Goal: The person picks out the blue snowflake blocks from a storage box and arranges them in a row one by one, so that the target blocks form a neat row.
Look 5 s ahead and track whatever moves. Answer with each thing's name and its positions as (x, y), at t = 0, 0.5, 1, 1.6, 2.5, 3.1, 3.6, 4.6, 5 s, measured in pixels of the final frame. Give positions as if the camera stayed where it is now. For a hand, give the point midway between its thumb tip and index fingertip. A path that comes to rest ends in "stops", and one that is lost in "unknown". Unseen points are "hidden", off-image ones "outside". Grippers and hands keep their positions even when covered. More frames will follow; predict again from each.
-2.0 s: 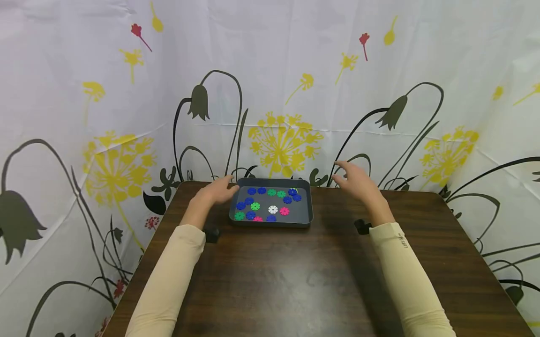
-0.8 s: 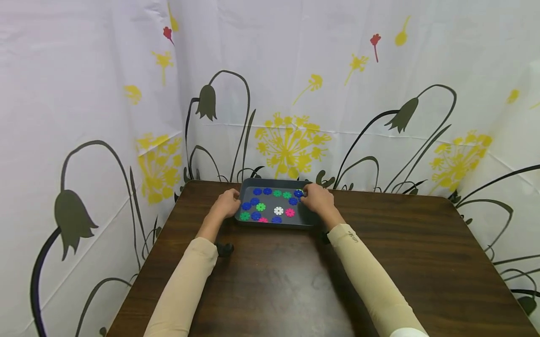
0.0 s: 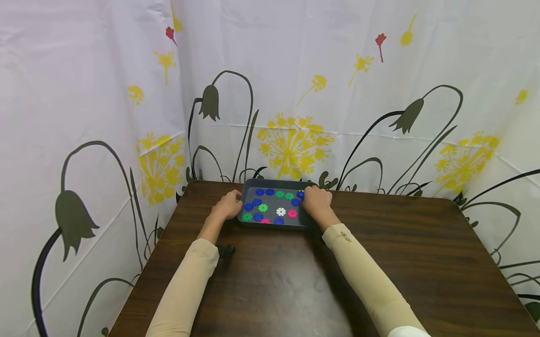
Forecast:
blue snowflake block: hidden hidden (303, 202) (304, 202) (325, 192) (334, 202) (333, 204) hidden hidden
right hand: (296, 197) (295, 199) (296, 199) (299, 197) (320, 191) (327, 200) (328, 202) (300, 186) (292, 188)

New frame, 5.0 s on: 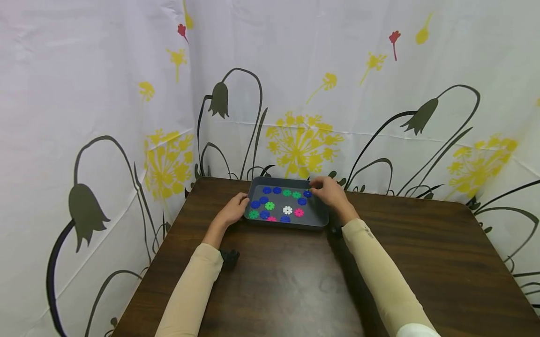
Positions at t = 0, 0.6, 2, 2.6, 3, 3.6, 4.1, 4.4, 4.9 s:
blue snowflake block: (307, 194) (306, 193) (307, 191) (310, 186) (314, 185) (329, 186) (336, 190) (342, 195) (350, 201)
right hand: (299, 187) (297, 191) (301, 191) (303, 187) (308, 185) (323, 189) (331, 193) (336, 196) (343, 201)

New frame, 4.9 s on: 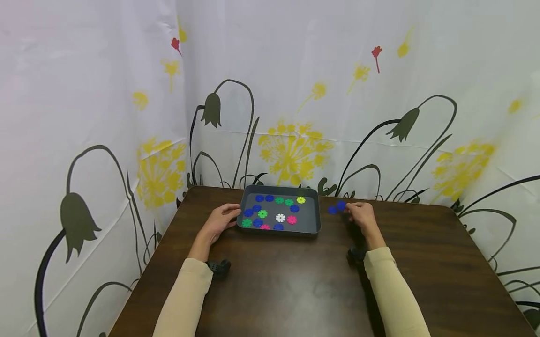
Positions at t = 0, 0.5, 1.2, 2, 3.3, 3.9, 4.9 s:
right hand: (335, 206) (336, 208) (334, 210) (334, 209) (301, 197) (287, 200) (284, 207)

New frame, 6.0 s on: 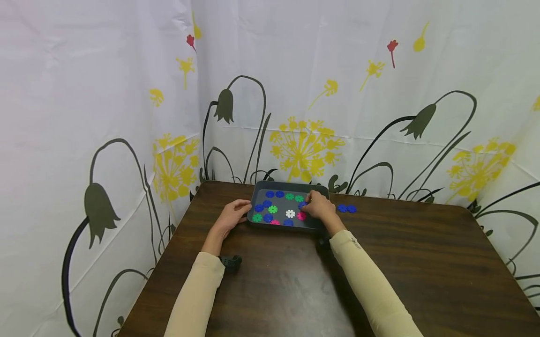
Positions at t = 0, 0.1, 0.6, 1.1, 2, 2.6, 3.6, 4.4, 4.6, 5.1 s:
blue snowflake block: (302, 205) (301, 205) (300, 207) (305, 204) (328, 196) (350, 199) (361, 208) stops
right hand: (294, 205) (294, 205) (294, 206) (299, 203) (322, 196) (343, 199) (353, 208) (353, 207) (353, 206) (350, 202)

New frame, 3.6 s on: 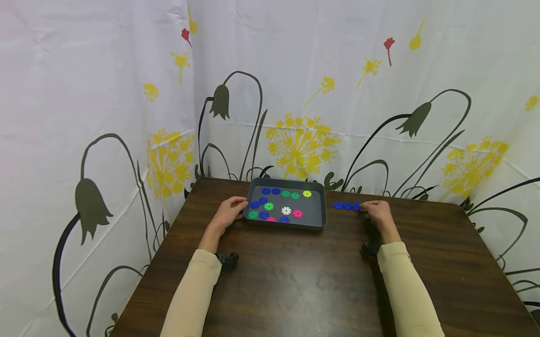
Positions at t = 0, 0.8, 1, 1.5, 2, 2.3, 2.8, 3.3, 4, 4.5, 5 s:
blue snowflake block: (284, 220) (284, 220) (284, 220) (284, 220) (284, 220) (284, 220) (284, 220) (283, 219) (283, 218) (286, 211) (291, 208)
right hand: (348, 206) (348, 205) (349, 204) (345, 200) (308, 196) (291, 202) (277, 213) (274, 216) (278, 216) (279, 210) (283, 206)

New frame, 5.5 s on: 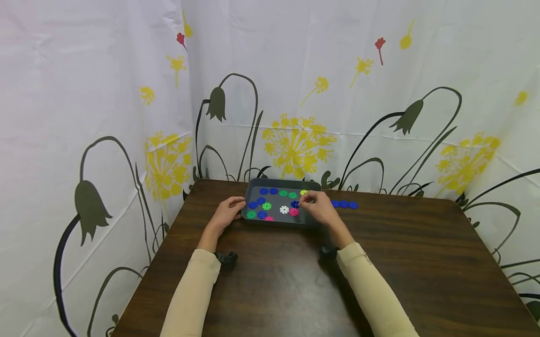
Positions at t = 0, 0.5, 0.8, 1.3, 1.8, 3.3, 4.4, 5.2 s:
blue snowflake block: (294, 204) (309, 201) (322, 196) (343, 195) (360, 199) (363, 205) hidden (362, 205)
right hand: (289, 203) (303, 200) (315, 198) (336, 196) (352, 199) (356, 202) (333, 196) (268, 206)

